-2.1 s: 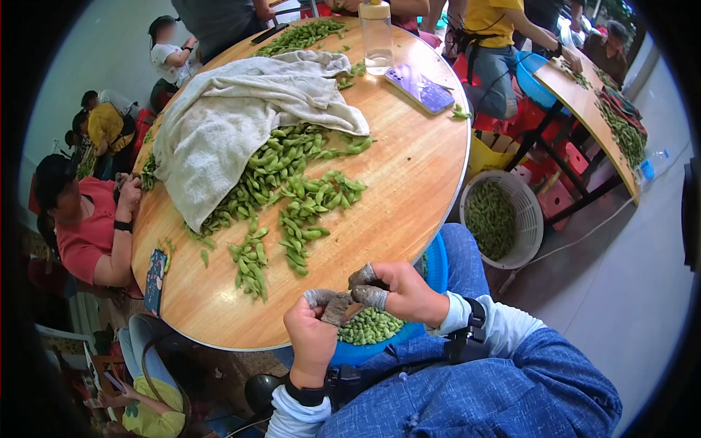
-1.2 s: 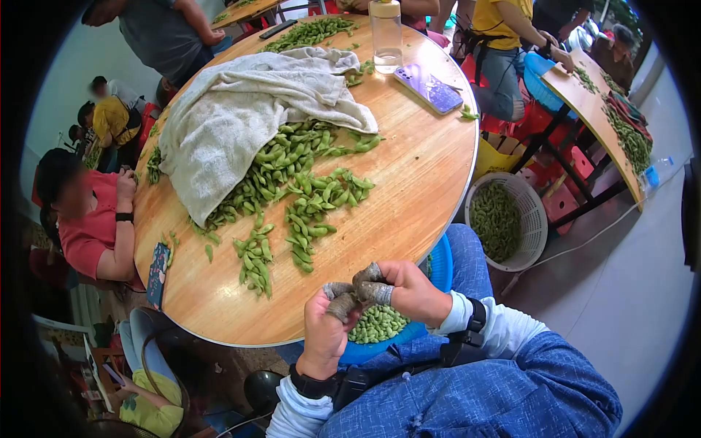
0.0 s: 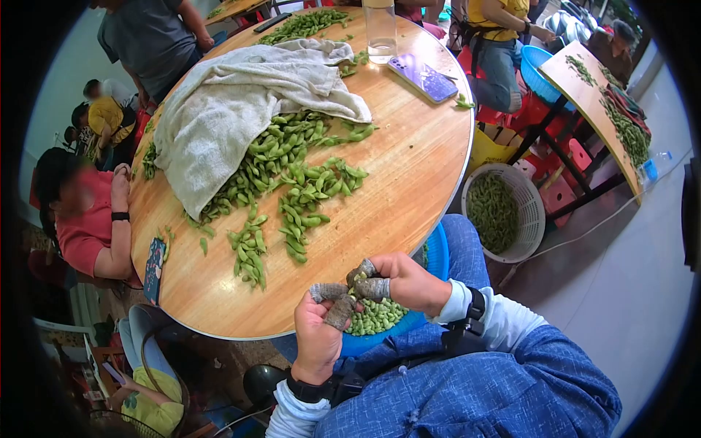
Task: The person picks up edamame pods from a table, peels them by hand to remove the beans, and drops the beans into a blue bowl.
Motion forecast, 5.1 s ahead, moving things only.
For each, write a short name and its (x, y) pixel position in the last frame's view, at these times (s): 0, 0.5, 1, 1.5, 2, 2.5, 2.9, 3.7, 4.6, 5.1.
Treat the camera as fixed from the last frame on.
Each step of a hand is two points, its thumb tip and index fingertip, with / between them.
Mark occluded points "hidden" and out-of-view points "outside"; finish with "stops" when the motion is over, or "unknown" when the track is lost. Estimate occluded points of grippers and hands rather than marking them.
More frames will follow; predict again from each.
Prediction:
green edamame pod: (358, 279) (388, 264) (495, 210) hidden hidden hidden hidden hidden hidden hidden
left hand: (350, 302)/(339, 286) (371, 320)/(368, 300) (260, 239)/(256, 227) (254, 214)/(256, 209) (293, 247)/(289, 229) (229, 247)/(226, 247) (233, 246)/(227, 240) (350, 298)/(335, 284) (348, 307)/(341, 302) (347, 310)/(340, 307)
right hand: (360, 287)/(354, 288) (390, 272)/(384, 263) (503, 209)/(495, 209) (429, 241)/(421, 235) (432, 243)/(425, 234) (423, 245)/(415, 237) (400, 262)/(393, 255) (351, 279)/(340, 279) (362, 290)/(352, 290) (360, 291)/(353, 291)

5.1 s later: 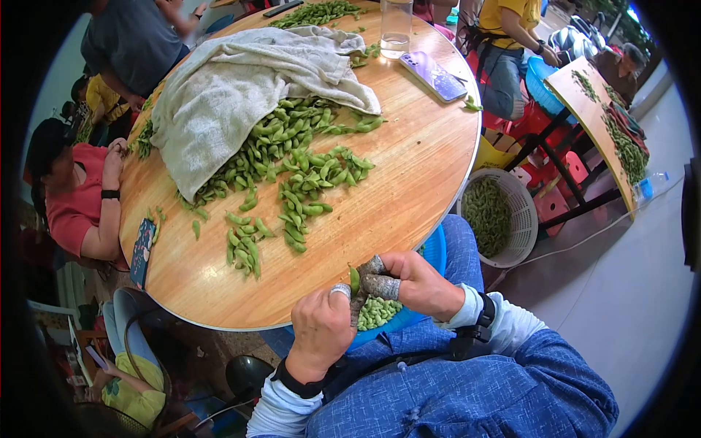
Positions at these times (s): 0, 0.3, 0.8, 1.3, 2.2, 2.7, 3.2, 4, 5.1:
green edamame pod: (354, 280) (354, 281) (350, 284) (351, 295) (496, 223) hidden hidden hidden hidden
green edamame pod: hidden hidden hidden hidden hidden hidden (348, 284) (357, 272) (357, 274)
left hand: (348, 304)/(341, 300) (349, 305)/(346, 301) (360, 291)/(354, 290) (348, 297)/(356, 301) (241, 219)/(227, 217) (243, 230)/(215, 197) (355, 302)/(357, 292) (356, 292)/(347, 284) (361, 293)/(353, 287)
right hand: (366, 285)/(357, 284) (365, 285)/(354, 285) (360, 286)/(354, 287) (370, 305)/(362, 301) (499, 223)/(494, 220) (389, 258)/(372, 233) (364, 276)/(348, 270) (369, 276)/(357, 280) (369, 275)/(359, 280)

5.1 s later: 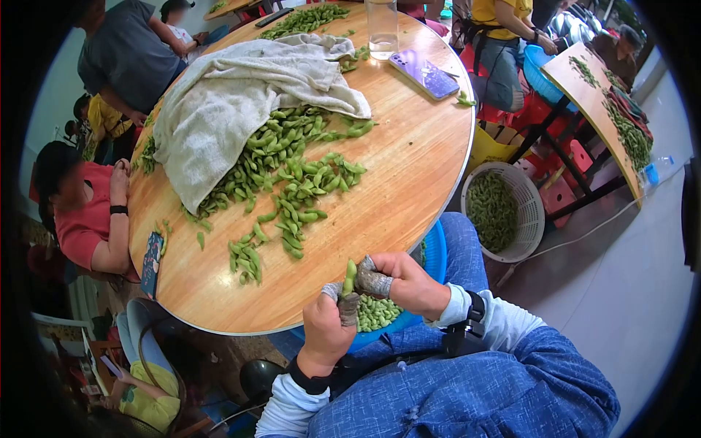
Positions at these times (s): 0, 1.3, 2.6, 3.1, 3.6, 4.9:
green edamame pod: (349, 278) (349, 300) (513, 209) hidden hidden hidden
left hand: (355, 296)/(347, 290) (346, 308)/(340, 297) (338, 315)/(342, 296) (263, 228)/(259, 222) (339, 293)/(341, 282) (329, 298)/(336, 298)
right hand: (359, 279)/(351, 284) (371, 303)/(366, 296) (514, 218)/(515, 217) (393, 258)/(385, 245) (341, 279)/(332, 274) (351, 288)/(339, 287)

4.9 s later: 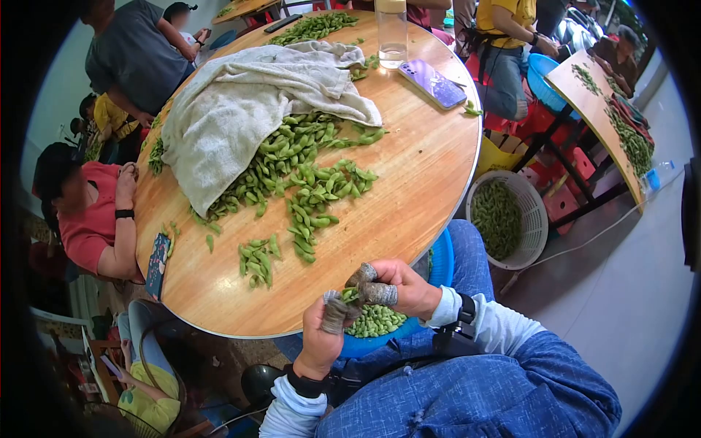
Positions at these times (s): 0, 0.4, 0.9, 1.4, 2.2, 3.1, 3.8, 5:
green edamame pod: (349, 295) (352, 297) (350, 311) (511, 210) hidden hidden hidden hidden
green edamame pod: hidden hidden hidden hidden (323, 273) (360, 290) (354, 293) (354, 310)
left hand: (342, 301)/(349, 301) (355, 301)/(353, 301) (347, 316)/(353, 305) (364, 332)/(358, 310) (317, 272)/(306, 261) (353, 309)/(350, 299) (358, 302)/(358, 301) (350, 315)/(359, 303)
right hand: (366, 291)/(353, 291) (361, 298)/(359, 298) (369, 313)/(365, 303) (509, 221)/(508, 215) (356, 284)/(345, 266) (373, 287)/(366, 292) (370, 288)/(362, 288) (371, 316)/(367, 306)

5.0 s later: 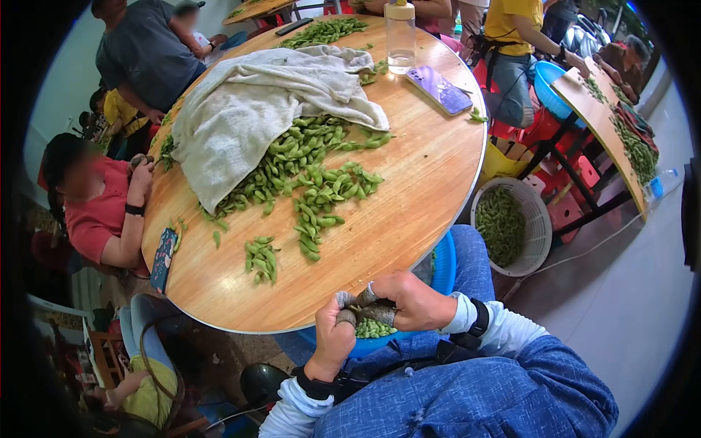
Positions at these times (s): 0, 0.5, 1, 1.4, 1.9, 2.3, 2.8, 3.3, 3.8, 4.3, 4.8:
green edamame pod: (356, 308) (498, 214) hidden hidden hidden hidden hidden hidden hidden hidden hidden
green edamame pod: hidden hidden hidden (316, 273) (354, 289) (359, 286) (361, 290) (355, 288) (358, 305) (371, 304) (366, 304)
left hand: (352, 313)/(361, 301) (371, 333)/(381, 319) (257, 242)/(255, 234) (316, 281)/(307, 271) (352, 303)/(345, 291) (358, 303)/(347, 287) (363, 303)/(353, 286) (353, 293)/(355, 288) (352, 303)/(355, 299) (370, 317)/(376, 305) (366, 311)/(371, 307)
right hand: (373, 314)/(369, 303) (509, 226)/(507, 221) (445, 249)/(440, 241) (354, 284)/(346, 275) (363, 291)/(360, 295) (367, 286)/(363, 288) (368, 287)/(364, 290) (370, 294)/(364, 290) (386, 313)/(375, 305) (397, 309)/(387, 299) (382, 307)/(378, 303)

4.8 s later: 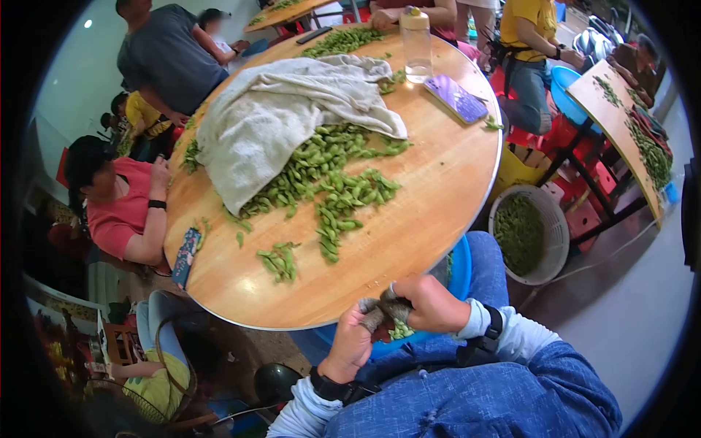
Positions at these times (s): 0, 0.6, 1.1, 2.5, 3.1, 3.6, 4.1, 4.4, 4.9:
green edamame pod: hidden hidden hidden hidden hidden (256, 263) (317, 285) (323, 284) (330, 298)
left hand: (380, 311)/(385, 307) (378, 306)/(382, 303) (381, 312)/(382, 306) (283, 257)/(289, 247) (289, 264)/(288, 257) (270, 263)/(268, 258) (315, 293)/(316, 287) (319, 295)/(320, 289) (326, 307)/(327, 304)
right hand: (395, 307)/(391, 303) (397, 311)/(394, 304) (396, 301)/(393, 307) (481, 239)/(476, 236) (408, 280)/(404, 274) (367, 289)/(363, 281) (319, 286)/(316, 283) (324, 288)/(318, 279) (334, 296)/(333, 301)

